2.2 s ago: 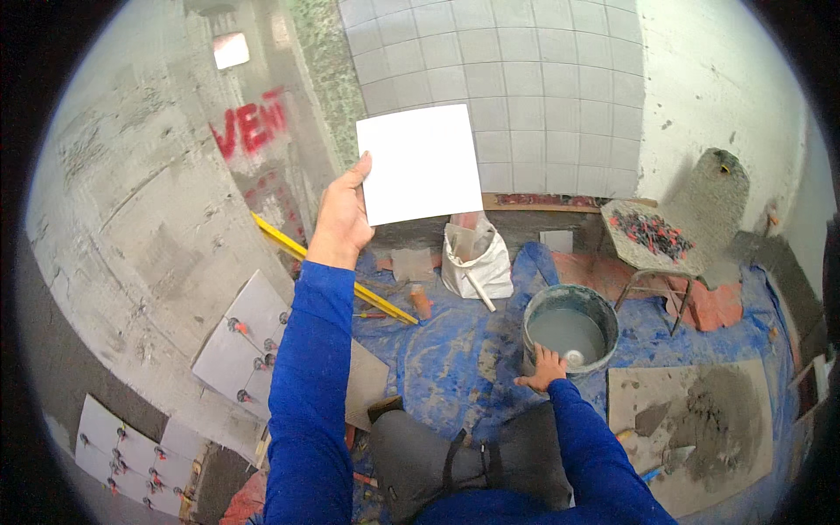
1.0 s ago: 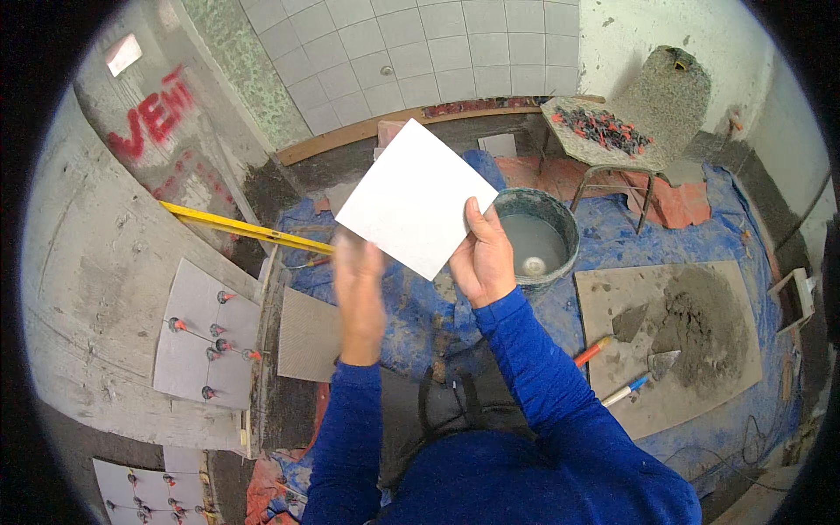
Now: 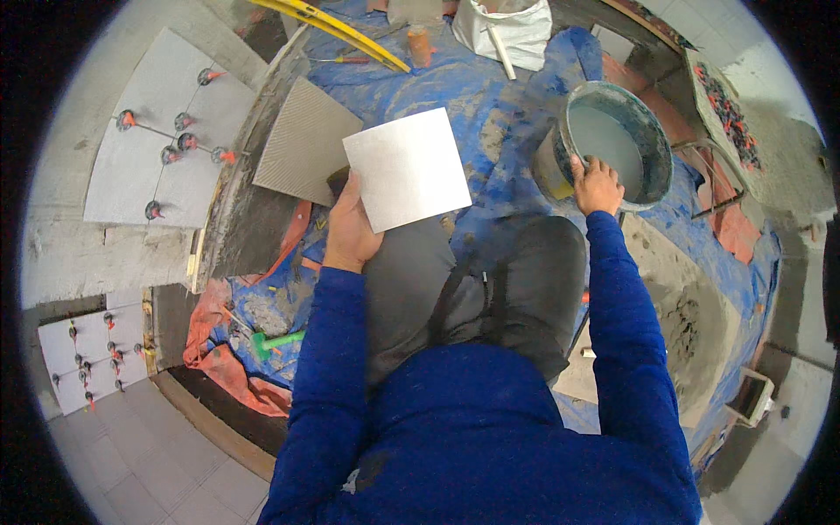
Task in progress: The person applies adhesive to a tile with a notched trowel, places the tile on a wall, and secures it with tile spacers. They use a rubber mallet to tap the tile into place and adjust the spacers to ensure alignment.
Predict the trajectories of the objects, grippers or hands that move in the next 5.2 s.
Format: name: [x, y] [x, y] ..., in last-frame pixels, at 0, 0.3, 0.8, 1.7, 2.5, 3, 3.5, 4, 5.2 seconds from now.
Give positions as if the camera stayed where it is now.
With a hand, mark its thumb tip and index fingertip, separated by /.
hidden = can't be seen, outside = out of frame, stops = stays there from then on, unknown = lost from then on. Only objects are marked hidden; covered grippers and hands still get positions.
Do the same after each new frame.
white square tile with ribbed back: [408, 169] [405, 181] [401, 182] [440, 199] [517, 27] [133, 88] [345, 140] [392, 181] [622, 165]
trowel with blue and white handle: [647, 360] [647, 360] [647, 360] [647, 360] [647, 360] [647, 360] [647, 360] [647, 360] [669, 379]
left hand: [352, 173]/[376, 157] [350, 179]/[375, 165] [345, 181]/[370, 166] [386, 142]/[416, 156] [439, 29]/[469, 18] [105, 119]/[94, 103] [309, 126]/[322, 116] [429, 149]/[458, 172] [640, 144]/[643, 144]

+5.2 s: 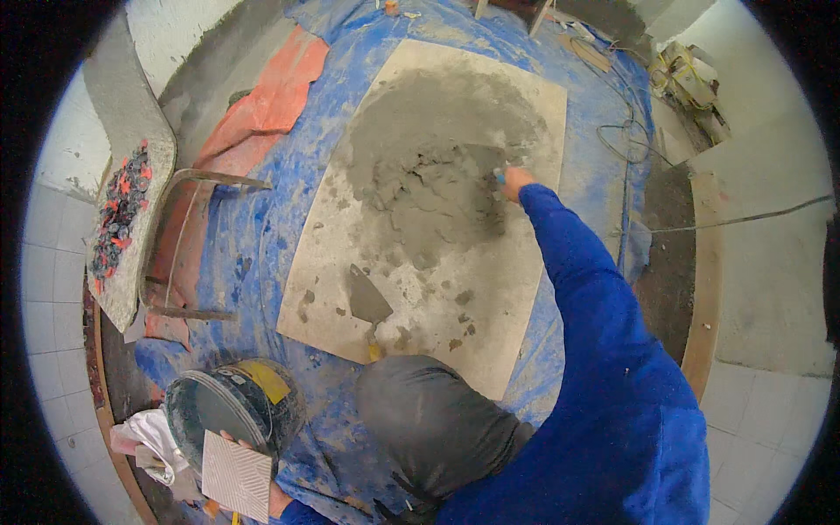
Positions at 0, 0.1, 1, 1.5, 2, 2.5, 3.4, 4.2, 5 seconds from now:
white square tile with ribbed back: [238, 475] [243, 475] [242, 473] [242, 473] [244, 472] [240, 471] [241, 470] [244, 472] [243, 446]
trowel with blue and white handle: [497, 173] [474, 163] [483, 174] [467, 166] [431, 206] [446, 202] [425, 205] [425, 207] [308, 345]
left hand: [211, 474]/[202, 435] [215, 476]/[209, 441] [217, 484]/[216, 443] [221, 485]/[214, 442] [221, 481]/[219, 444] [221, 489]/[213, 439] [220, 475]/[214, 438] [227, 483]/[221, 445] [208, 472]/[207, 416]
right hand: [496, 187]/[501, 185] [479, 191]/[480, 187] [488, 194]/[489, 189] [473, 185]/[475, 186] [429, 210]/[433, 218] [458, 215]/[458, 205] [429, 206]/[420, 207] [423, 204]/[423, 209] [361, 402]/[329, 353]

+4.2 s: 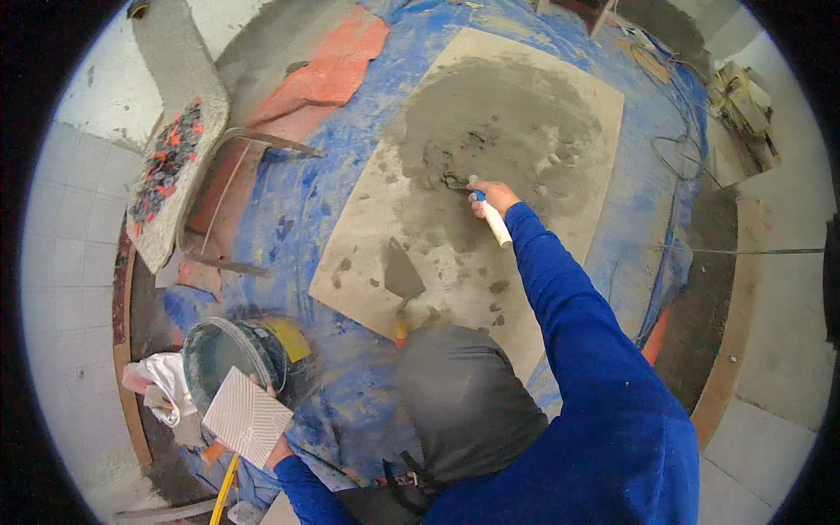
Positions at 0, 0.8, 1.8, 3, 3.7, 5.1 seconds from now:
white square tile with ribbed back: [247, 417] [251, 390] [229, 463] [246, 474] [234, 476] [234, 466]
trowel with blue and white handle: [471, 188] [326, 296] [257, 424] [220, 474] [199, 469] [268, 483]
left hand: [228, 425]/[230, 387] [211, 410]/[222, 355] [218, 475]/[196, 455] [232, 487]/[212, 455] [227, 489]/[203, 461] [231, 488]/[206, 445]
right hand: [470, 185]/[470, 190] [370, 354]/[350, 304] [284, 420]/[246, 432] [237, 487]/[214, 470] [230, 486]/[201, 476] [253, 488]/[278, 477]

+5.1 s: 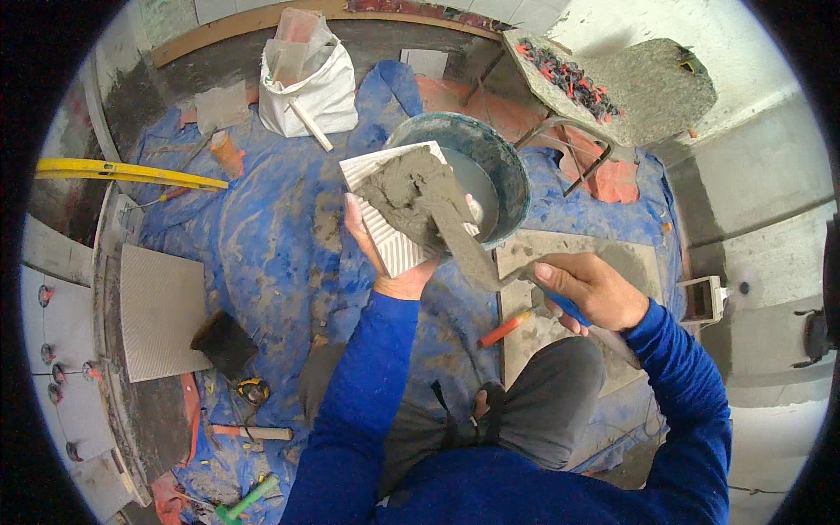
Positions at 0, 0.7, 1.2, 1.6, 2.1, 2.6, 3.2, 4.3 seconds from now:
white square tile with ribbed back: [404, 205] [409, 205] [383, 198] [399, 203] [403, 197] [442, 216] [427, 208] [434, 207]
trowel with blue and white handle: [505, 278] [513, 259] [506, 295] [499, 285] [540, 275] [547, 207] [576, 214] [565, 243]
left hand: [338, 199]/[412, 154] [334, 200]/[415, 150] [316, 201]/[380, 144] [329, 200]/[401, 149] [331, 188]/[415, 143] [370, 188]/[431, 156] [350, 187]/[416, 154] [364, 181]/[424, 152]
right hand: [542, 268]/[534, 291] [543, 270]/[536, 255] [541, 307]/[530, 305] [530, 304]/[524, 276] [574, 293]/[568, 264] [572, 243]/[572, 210] [598, 237]/[595, 212] [591, 270]/[586, 237]

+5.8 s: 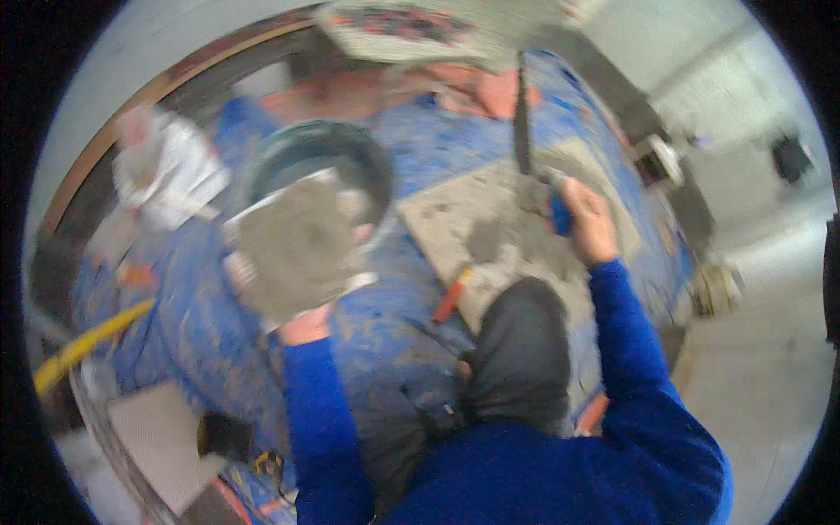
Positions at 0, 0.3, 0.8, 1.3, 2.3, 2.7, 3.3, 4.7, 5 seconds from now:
white square tile with ribbed back: [299, 249] [282, 258] [242, 353] outside hidden hidden hidden hidden hidden
left hand: [235, 251]/[289, 192] [230, 243]/[278, 194] [206, 461]/[170, 373] unknown
right hand: [561, 192]/[545, 203] [548, 296]/[558, 301] [439, 274]/[434, 247] [221, 522]/outside unknown

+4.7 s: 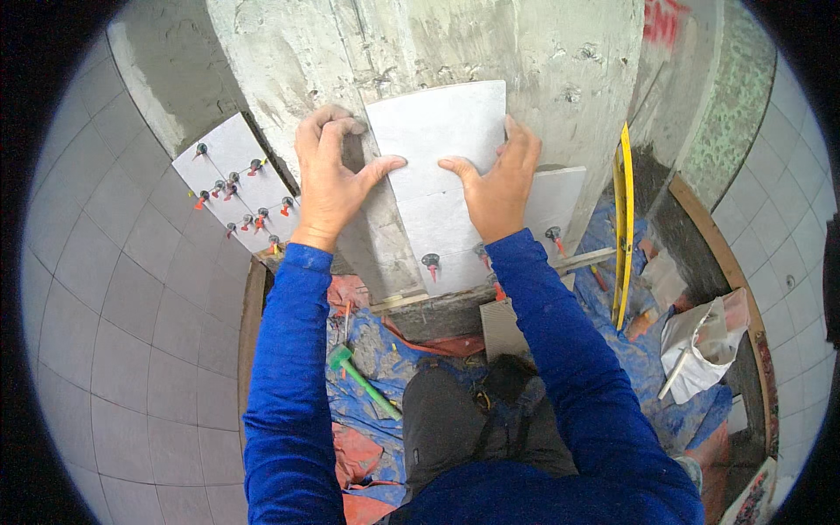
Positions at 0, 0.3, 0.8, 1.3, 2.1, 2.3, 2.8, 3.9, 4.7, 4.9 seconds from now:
white square tile with ribbed back: [440, 140] [435, 134] [437, 132] [439, 139] [443, 137] [441, 135] [442, 136] [449, 137] [460, 137] [460, 136]
left hand: [399, 163]/[357, 129] [394, 161]/[355, 128] [394, 157]/[357, 130] [399, 156]/[362, 132] [403, 162]/[363, 118] [406, 170]/[360, 107] [405, 170]/[357, 109] [344, 111]/[318, 84] [389, 130]/[349, 88] [392, 135]/[351, 92]
right hand: [441, 162]/[506, 121] [473, 149]/[504, 126] [484, 137]/[504, 99] [426, 189]/[412, 110] [429, 183]/[415, 106] [430, 185]/[414, 108] [431, 181]/[415, 109] [532, 130]/[546, 94] [490, 159]/[526, 131] [456, 170]/[527, 129]

